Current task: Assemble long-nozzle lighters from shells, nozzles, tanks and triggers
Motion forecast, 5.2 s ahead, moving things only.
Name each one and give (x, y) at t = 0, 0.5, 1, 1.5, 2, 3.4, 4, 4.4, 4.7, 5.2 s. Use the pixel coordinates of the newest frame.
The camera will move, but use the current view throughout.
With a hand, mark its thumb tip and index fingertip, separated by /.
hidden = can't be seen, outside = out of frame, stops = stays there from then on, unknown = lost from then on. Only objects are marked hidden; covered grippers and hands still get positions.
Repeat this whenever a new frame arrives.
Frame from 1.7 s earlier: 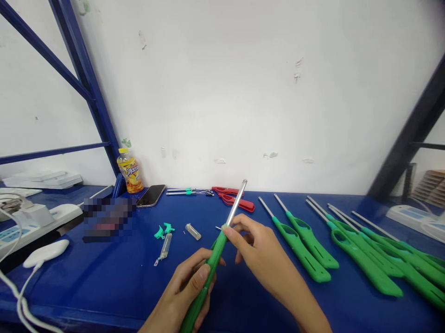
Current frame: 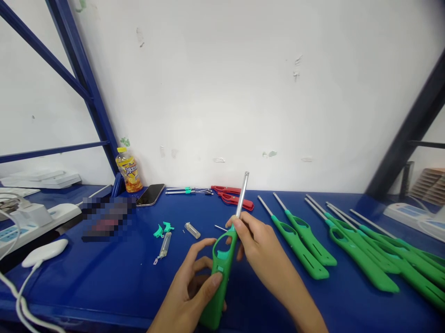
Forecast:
green long-nozzle lighter: (224, 257) (223, 259) (225, 261) (268, 247) (293, 261) (305, 244) (315, 241) stops
red lighter shell half: (238, 202) (238, 202) (238, 202) (238, 202) (238, 202) (238, 202) (230, 199) (233, 208) (234, 214) (234, 214)
left hand: (222, 268)/(218, 246) (221, 267)/(225, 270) (226, 271)/(223, 288) (217, 267)/(226, 263) (221, 268)/(228, 269) (221, 273)/(230, 284) unknown
right hand: (231, 216)/(227, 232) (228, 218)/(221, 229) (224, 219)/(225, 239) (258, 220)/(256, 218) (274, 233)/(281, 242) (288, 222)/(287, 228) (235, 206)/(237, 197) (237, 208)/(237, 201) (241, 201)/(243, 195) (236, 209)/(237, 202)

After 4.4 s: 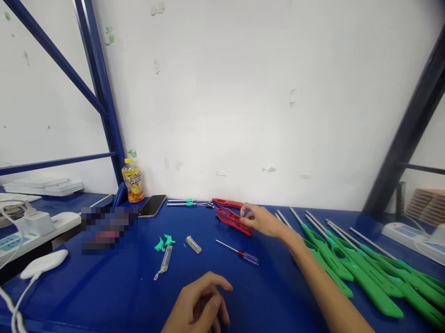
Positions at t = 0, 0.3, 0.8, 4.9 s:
red lighter shell half: hidden (242, 212) (239, 223) (239, 223)
metal nozzle with teal collar and wires: (189, 204) (189, 204) (189, 204) (194, 303)

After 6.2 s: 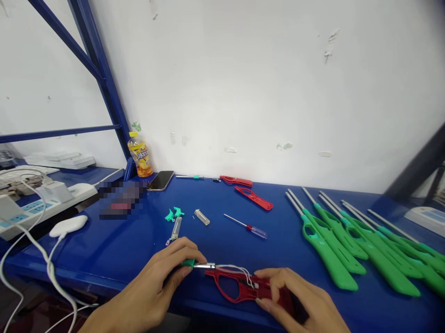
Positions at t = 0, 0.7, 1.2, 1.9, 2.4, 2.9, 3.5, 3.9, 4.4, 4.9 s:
metal nozzle with teal collar and wires: (195, 265) (196, 265) (198, 265) (199, 268) (198, 267) (205, 269) (205, 269) (205, 268) (205, 266) (195, 261)
left hand: (187, 263)/(204, 264) (189, 263)/(207, 263) (189, 265)/(209, 256) (197, 269)/(211, 267) (197, 265)/(207, 271) (198, 265)/(209, 272) (198, 264)/(207, 275) (197, 265)/(208, 274) (198, 265)/(210, 271) (178, 220)/(184, 219)
right hand: (262, 295)/(274, 306) (259, 293)/(272, 305) (259, 289)/(273, 306) (263, 289)/(269, 306) (264, 290)/(269, 306) (266, 290)/(266, 301) (265, 288)/(262, 298) (270, 281)/(260, 294) (265, 281)/(258, 296) (263, 284)/(257, 295)

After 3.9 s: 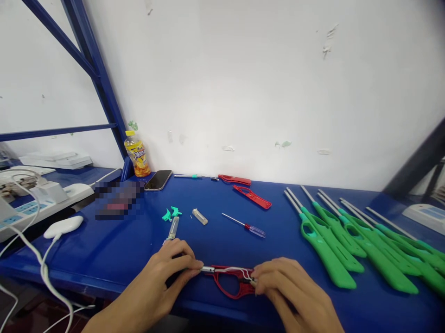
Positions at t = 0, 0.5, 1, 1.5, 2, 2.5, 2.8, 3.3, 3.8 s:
metal nozzle with teal collar and wires: (202, 268) (202, 267) (192, 262) stops
teal plastic trigger: (167, 216) (167, 216) (166, 216) (165, 217) (173, 216) (207, 254) (221, 264) (234, 276) (238, 278)
left hand: (194, 265)/(205, 275) (195, 265)/(207, 271) (175, 220)/(181, 219) (166, 217)/(171, 214) (180, 219)/(176, 216) (203, 249)/(206, 250) (211, 258)/(225, 259) (225, 270)/(234, 273) (233, 269)/(236, 274)

